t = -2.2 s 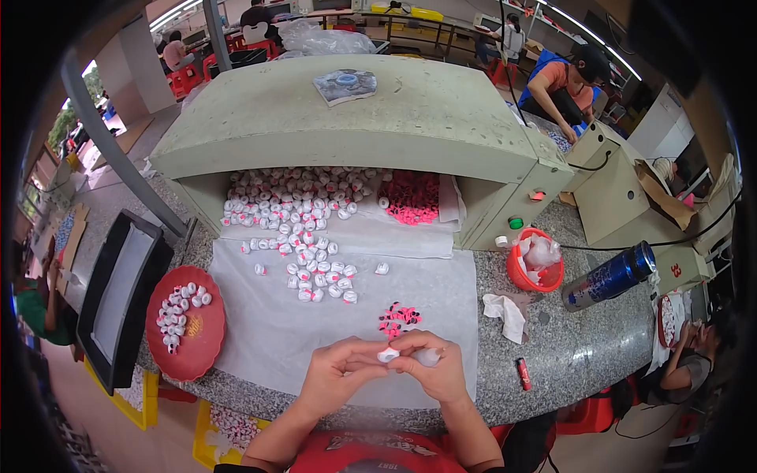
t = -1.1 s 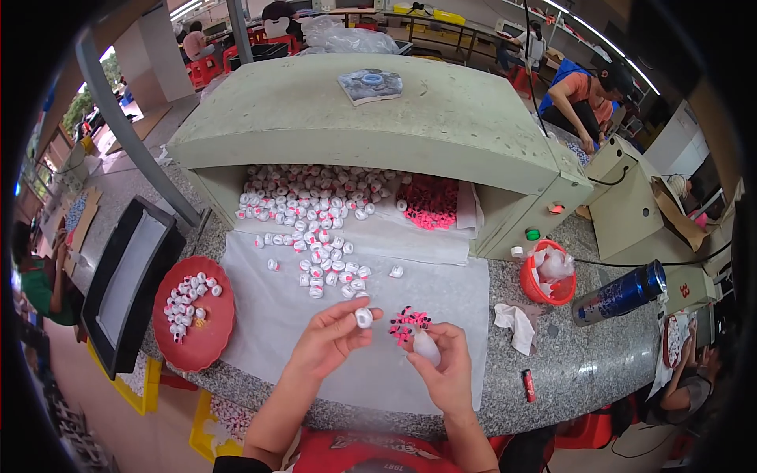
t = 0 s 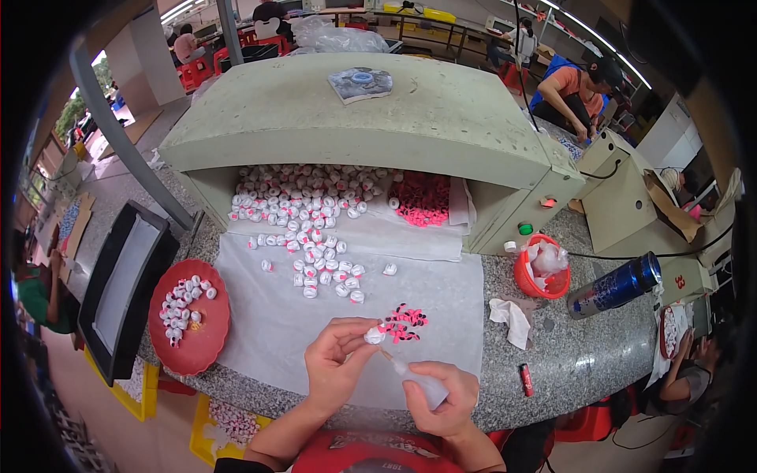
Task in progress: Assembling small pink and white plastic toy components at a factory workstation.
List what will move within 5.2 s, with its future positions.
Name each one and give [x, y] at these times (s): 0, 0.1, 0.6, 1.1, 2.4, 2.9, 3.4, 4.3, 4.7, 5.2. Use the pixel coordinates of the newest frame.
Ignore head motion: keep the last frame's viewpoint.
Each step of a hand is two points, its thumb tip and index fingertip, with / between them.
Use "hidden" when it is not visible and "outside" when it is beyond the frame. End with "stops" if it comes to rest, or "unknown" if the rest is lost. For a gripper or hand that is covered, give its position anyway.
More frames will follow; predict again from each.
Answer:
translucent glue bottle: [426, 385] [428, 386] [431, 380] [433, 374] [436, 365] [432, 363] [429, 367] [431, 360] [413, 348] [397, 351]
white and pink toy piece: [375, 336] [374, 336] [375, 336] [374, 333] [386, 344] [389, 349] [391, 353] [391, 361] [374, 347] hidden
left hand: [375, 347]/[367, 328] [376, 348]/[366, 326] [373, 349]/[368, 322] [372, 347]/[365, 320] [384, 356]/[382, 333] [380, 361]/[384, 342] [386, 361]/[391, 342] [386, 370]/[388, 352] [369, 355]/[368, 337] [299, 299]/[292, 284]

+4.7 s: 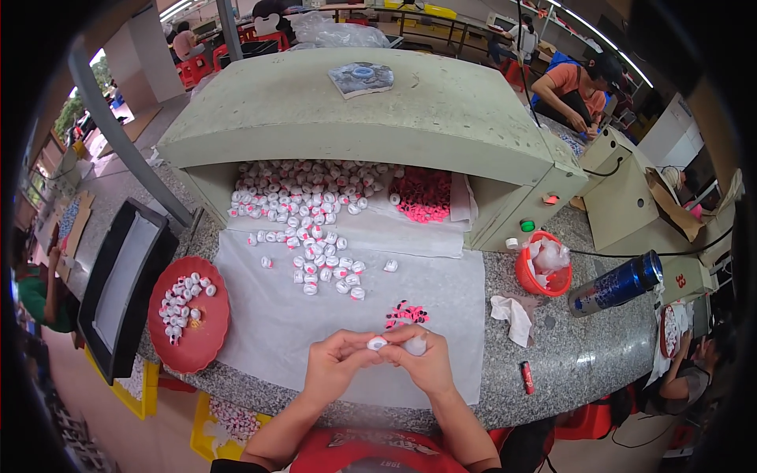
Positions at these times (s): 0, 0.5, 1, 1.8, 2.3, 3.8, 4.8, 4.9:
translucent glue bottle: [415, 345] [399, 348] [440, 359] [444, 381] [445, 384] [418, 339] [428, 366] [429, 366]
white and pink toy piece: [310, 289] [309, 288] [381, 323] [385, 337] [387, 337] [361, 329] [394, 353] [395, 354]
small pink and black part: hidden hidden hidden hidden hidden [400, 336] [398, 356] [398, 355]
left hand: [371, 353]/[370, 334] [300, 295]/[293, 280] [379, 333]/[376, 311] [385, 348]/[381, 324] [386, 350]/[382, 323] [362, 342]/[359, 317] [389, 361]/[394, 343] [389, 359]/[394, 343]
right hand: [381, 348]/[384, 338] [378, 354]/[386, 338] [420, 360]/[434, 342] [422, 372]/[436, 361] [423, 375]/[436, 364] [413, 340]/[415, 336] [400, 361]/[405, 348] [400, 361]/[405, 349]

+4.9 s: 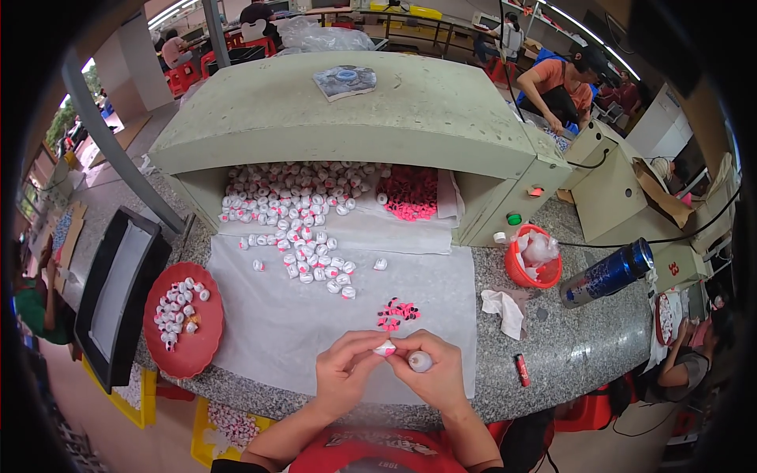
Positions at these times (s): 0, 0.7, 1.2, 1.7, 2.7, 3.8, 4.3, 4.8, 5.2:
translucent glue bottle: [420, 361] [414, 362] [420, 350] [359, 338] [432, 375] [418, 380] [428, 378] [431, 376] [437, 322]
white and pink toy piece: [384, 349] [385, 343] [382, 352] [241, 313] hidden hidden hidden hidden hidden
left hand: [380, 355]/[384, 339] [380, 348]/[382, 328] [380, 361]/[378, 345] [245, 326]/[234, 311] [369, 342]/[358, 323] [370, 344]/[359, 327] [370, 346]/[358, 325] [369, 348]/[358, 326] [361, 347]/[352, 322]
right hand: [391, 357]/[395, 344] [388, 351]/[393, 337] [386, 356]/[389, 344] [333, 338]/[337, 335] [414, 372]/[426, 353] [400, 375]/[410, 359] [408, 374]/[418, 358] [410, 372]/[419, 359] [424, 324]/[425, 315]

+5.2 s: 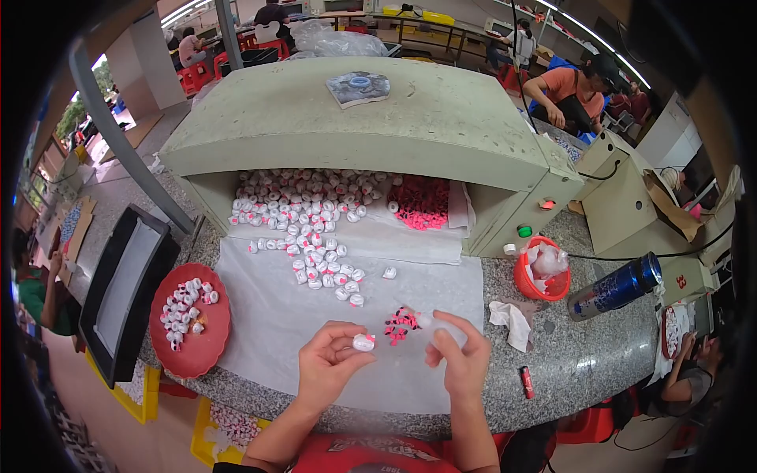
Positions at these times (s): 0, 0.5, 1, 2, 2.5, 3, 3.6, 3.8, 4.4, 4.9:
translucent glue bottle: [445, 333] [410, 315] [436, 363] [430, 363] [434, 359] [438, 358] [409, 352] [423, 346] [484, 338] [467, 332]
white and pink toy piece: [364, 342] [366, 343] [379, 339] [393, 349] [392, 348] [399, 355] [258, 305] hidden hidden hidden
left hand: [367, 356]/[360, 331] [369, 357]/[363, 329] [381, 350]/[378, 326] [387, 357]/[393, 341] [387, 354]/[391, 336] [389, 364]/[391, 343] [261, 318]/[255, 305] [224, 301]/[217, 290] [237, 339]/[223, 322] [230, 333]/[220, 323]
right hand: [432, 335]/[433, 325] [409, 320]/[410, 309] [399, 356]/[401, 345] [397, 358]/[401, 343] [399, 354]/[406, 342] [400, 363]/[404, 345] [381, 349]/[386, 343] [397, 342]/[400, 339] [464, 329]/[465, 330] [454, 325]/[452, 327]

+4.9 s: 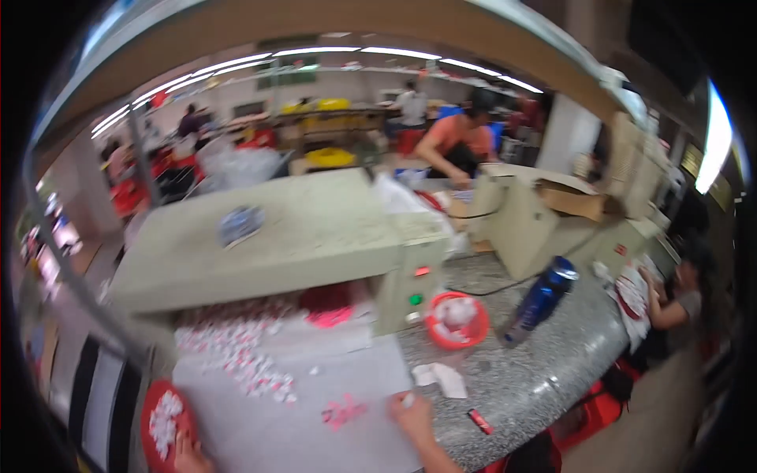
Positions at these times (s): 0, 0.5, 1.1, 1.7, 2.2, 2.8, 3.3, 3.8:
translucent glue bottle: [408, 402] [395, 403] [480, 419] [478, 430] stops
crumpled white tissue: [440, 378] [440, 378] [440, 378] [451, 384] [391, 344] [379, 460] [297, 433] [361, 438]
left hand: [203, 444]/[193, 437] [255, 419]/[239, 404] [411, 346]/[416, 336] [442, 382]/[447, 372] [395, 359]/[398, 350] [370, 472]/[371, 463] [299, 454]/[292, 446] [355, 451]/[353, 439]
right hand: [392, 400]/[393, 402] [384, 403]/[386, 402] [467, 404]/[466, 403] [461, 417]/[464, 414] [463, 414]/[463, 414] [462, 413]/[463, 413] [460, 415]/[460, 415] [458, 417]/[459, 418]

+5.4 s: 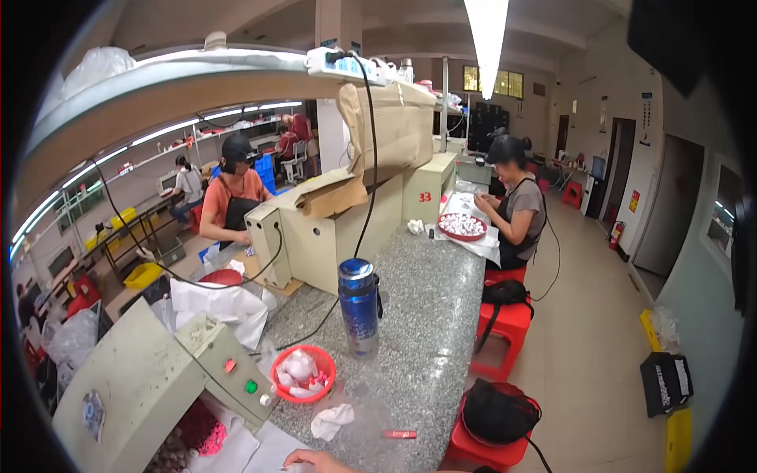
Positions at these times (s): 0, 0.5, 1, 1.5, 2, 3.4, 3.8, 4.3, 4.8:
translucent glue bottle: [296, 468] hidden hidden hidden hidden [351, 412] outside hidden hidden
left hand: outside outside [375, 461]/[367, 456] [382, 462]/[373, 455] [385, 458]/[391, 449] outside outside outside outside
right hand: outside/[286, 464] [320, 437]/[310, 428] [337, 398]/[329, 393] [344, 400]/[336, 394] [342, 400]/[334, 393] [347, 417]/[343, 405] outside outside outside

